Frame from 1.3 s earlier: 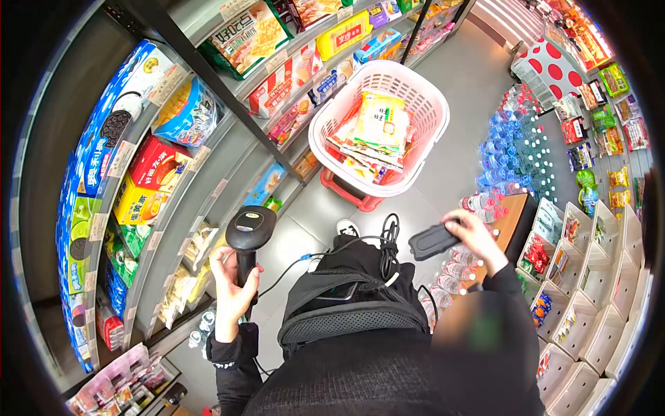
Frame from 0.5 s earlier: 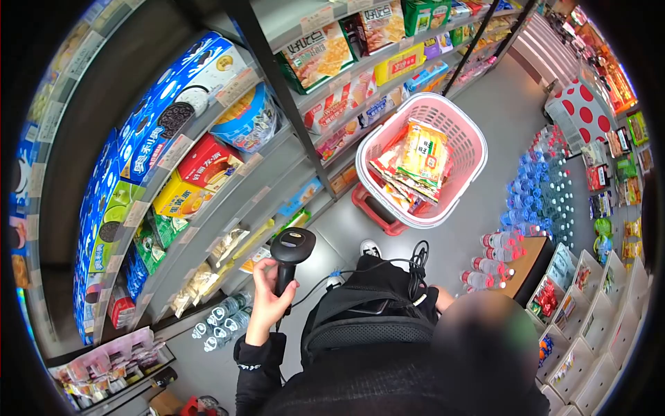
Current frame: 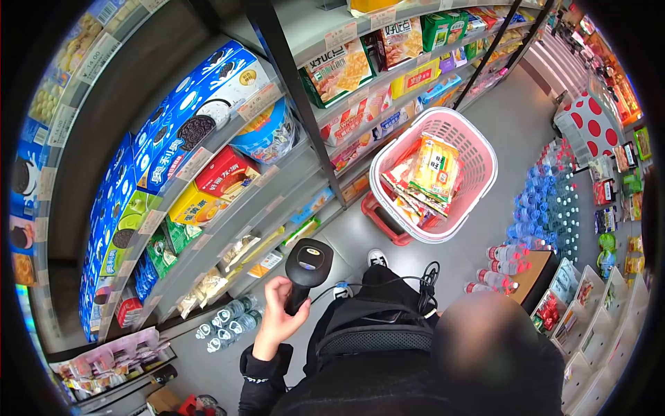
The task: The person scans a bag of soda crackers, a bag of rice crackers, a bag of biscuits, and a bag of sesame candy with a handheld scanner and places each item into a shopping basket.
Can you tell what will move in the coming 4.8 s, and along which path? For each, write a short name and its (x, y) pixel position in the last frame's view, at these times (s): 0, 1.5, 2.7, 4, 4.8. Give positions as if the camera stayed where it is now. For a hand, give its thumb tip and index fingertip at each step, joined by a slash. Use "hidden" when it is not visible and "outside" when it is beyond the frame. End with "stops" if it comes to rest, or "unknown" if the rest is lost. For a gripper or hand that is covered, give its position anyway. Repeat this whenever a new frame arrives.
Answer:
black handheld barcode scanner: (308, 267) (318, 264) (291, 299) (423, 175) (499, 205)
left hand: (307, 302)/(288, 281) (320, 296)/(302, 272) (291, 329)/(275, 306) (428, 228)/(411, 182) (424, 186)/(420, 178)
right hand: (442, 339)/(431, 320) (426, 332)/(418, 326) (384, 350)/(373, 354) (421, 209)/(412, 195) (500, 217)/(489, 208)

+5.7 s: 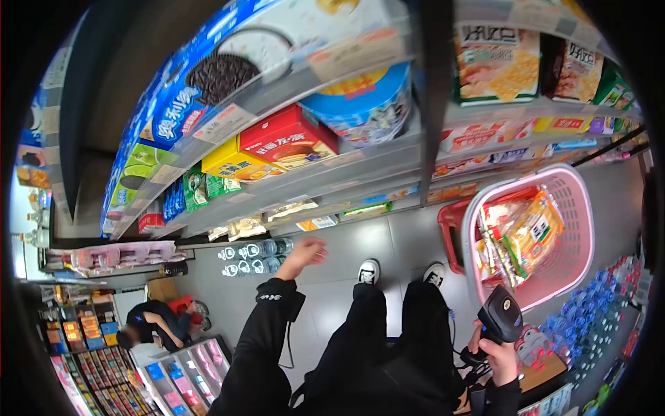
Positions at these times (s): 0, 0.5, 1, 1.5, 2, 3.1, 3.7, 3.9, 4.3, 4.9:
black handheld barcode scanner: (500, 318) (417, 317) (402, 319) (400, 325) (445, 339) outside (477, 411) (480, 414) outside (534, 360)
bag of soda crackers: (291, 210) (291, 210) (297, 208) (295, 240) (353, 294) (393, 393) (315, 370) (310, 368) (325, 344) (508, 277)
left hand: (320, 247)/(324, 246) (275, 205)/(271, 197) (276, 208)/(274, 205) (281, 252)/(286, 246) (319, 323)/(323, 294) (437, 391)/(503, 344) (371, 355)/(443, 321) (364, 345)/(439, 312) (387, 322)/(461, 296) (500, 282)/(496, 259)
right hand: (481, 343)/(478, 322) (395, 335)/(401, 319) (377, 336)/(383, 326) (380, 350)/(385, 338) (428, 373)/(431, 341) outside outside outside outside (506, 383)/(538, 346)

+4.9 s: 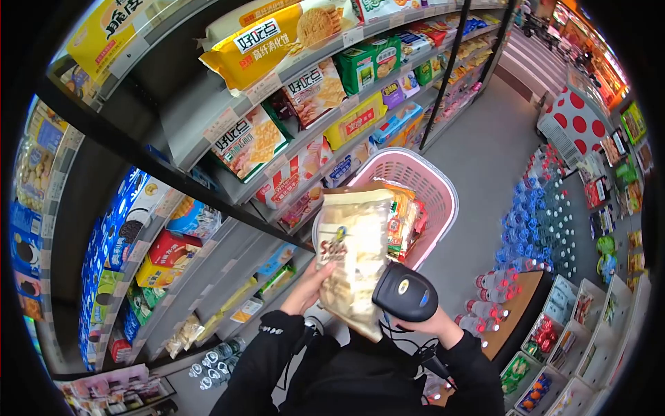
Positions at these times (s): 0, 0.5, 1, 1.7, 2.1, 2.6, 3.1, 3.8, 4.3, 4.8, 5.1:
black handheld barcode scanner: (405, 294) (430, 229) (423, 228) (322, 312) (268, 340) (259, 347) (247, 352) (254, 331) (276, 345) (280, 381) (317, 354)
bag of soda crackers: (353, 258) (399, 215) (403, 220) stops
bag of soda crackers: (188, 331) (188, 331) (188, 331) (188, 331) (188, 331) (189, 334) (195, 333) (208, 388) (192, 357) (238, 323) (197, 337)
left hand: (333, 265)/(335, 253) (398, 217)/(377, 201) (387, 224)/(376, 203) (216, 343)/(221, 338) (183, 344)/(183, 344) (174, 328)/(174, 324) (183, 334)/(187, 331) (217, 404)/(212, 397) (202, 402)/(193, 364) (221, 340)/(233, 310) (201, 334)/(227, 309)
right hand: (396, 324)/(398, 283) (421, 241)/(421, 235) (414, 241)/(415, 235) (327, 334)/(320, 325) (276, 360)/(270, 349) (266, 365)/(262, 356) (255, 371)/(251, 362) (269, 352)/(258, 335) (285, 364)/(252, 336) (304, 407)/(256, 361) (338, 383)/(304, 344)

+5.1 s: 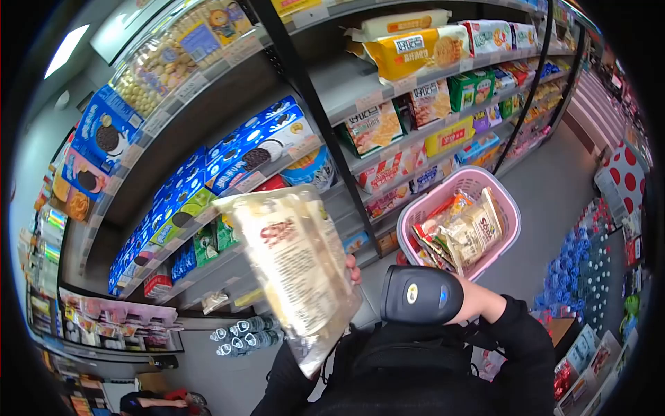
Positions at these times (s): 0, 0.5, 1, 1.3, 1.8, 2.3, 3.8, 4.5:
black handheld barcode scanner: (421, 295) (393, 286) (397, 275) (444, 291) (496, 224) (494, 207) (474, 230) (356, 285)
bag of soda crackers: (294, 270) (277, 282) (286, 280) (379, 263) (451, 228) (447, 223) (442, 208) (436, 212)
left hand: (306, 265)/(340, 248) (316, 265)/(340, 236) (332, 260)/(348, 245) (369, 253)/(379, 247) (438, 225)/(445, 229) (427, 219)/(434, 227) (424, 231)/(424, 217) (249, 318)/(252, 313)
right hand: (431, 327)/(411, 286) (413, 313)/(394, 291) (414, 301)/(397, 272) (450, 318)/(432, 273) (488, 240)/(487, 227) (486, 223)/(482, 211) (469, 249)/(469, 239) (361, 307)/(356, 292)

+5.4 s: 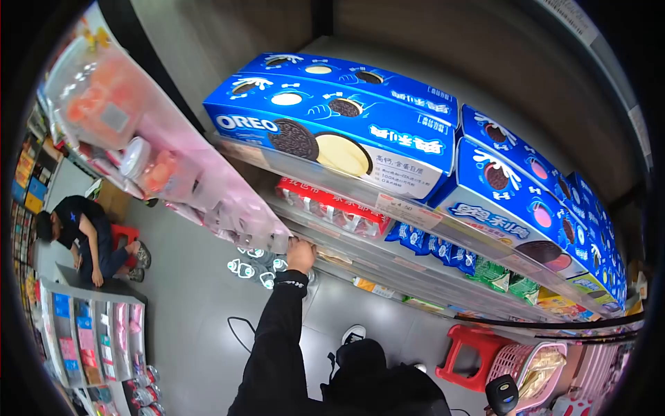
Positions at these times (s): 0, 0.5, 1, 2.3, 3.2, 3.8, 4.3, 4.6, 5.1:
black handheld barcode scanner: (502, 395) (504, 390) (510, 388) outside outside outside outside outside (532, 413)
bag of soda crackers: (328, 255) (321, 253) (333, 262) (546, 393) (572, 404) (578, 413) (545, 391) (554, 394) (546, 389)
left hand: (313, 248)/(305, 235) (316, 237)/(311, 230) (325, 247)/(323, 241) outside/(516, 393) (563, 397)/(567, 388) (569, 402)/(572, 388) (543, 383)/(535, 379) (552, 390)/(548, 379) (541, 386)/(547, 371)
right hand: (493, 413)/(495, 404) (495, 410)/(499, 399) (501, 407)/(504, 397) outside/(548, 414) outside/(559, 415) outside outside outside outside/(526, 415)

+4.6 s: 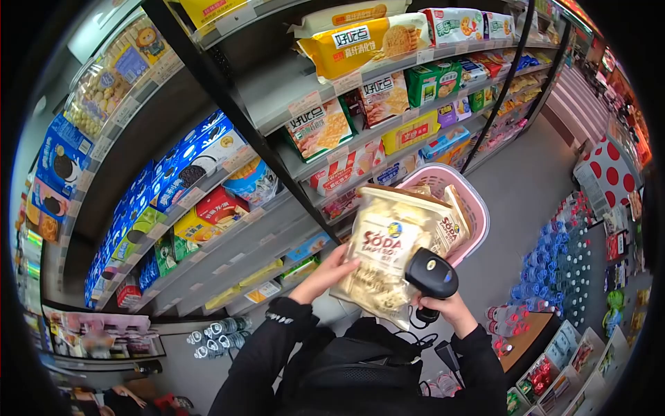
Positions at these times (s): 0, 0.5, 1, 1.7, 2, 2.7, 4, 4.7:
black handheld barcode scanner: (430, 277) (447, 273) (443, 276) (385, 290) (297, 304) (247, 303) (171, 308) (159, 309)
bag of soda crackers: (387, 253) (423, 238) (407, 255) (322, 273) (256, 284) (218, 292) (163, 312) (158, 312)
left hand: (356, 258)/(358, 246) (401, 246)/(396, 224) (398, 257)/(390, 240) (302, 289)/(306, 269) (237, 299)/(244, 287) (208, 304)/(214, 297) (151, 315)/(160, 311) (155, 321)/(156, 318)
right hand: (421, 303)/(417, 286) (436, 293)/(438, 282) (435, 296)/(435, 285) (378, 317)/(380, 281) (303, 328)/(295, 301) (258, 316)/(251, 303) (176, 320)/(176, 314) (164, 318)/(163, 311)

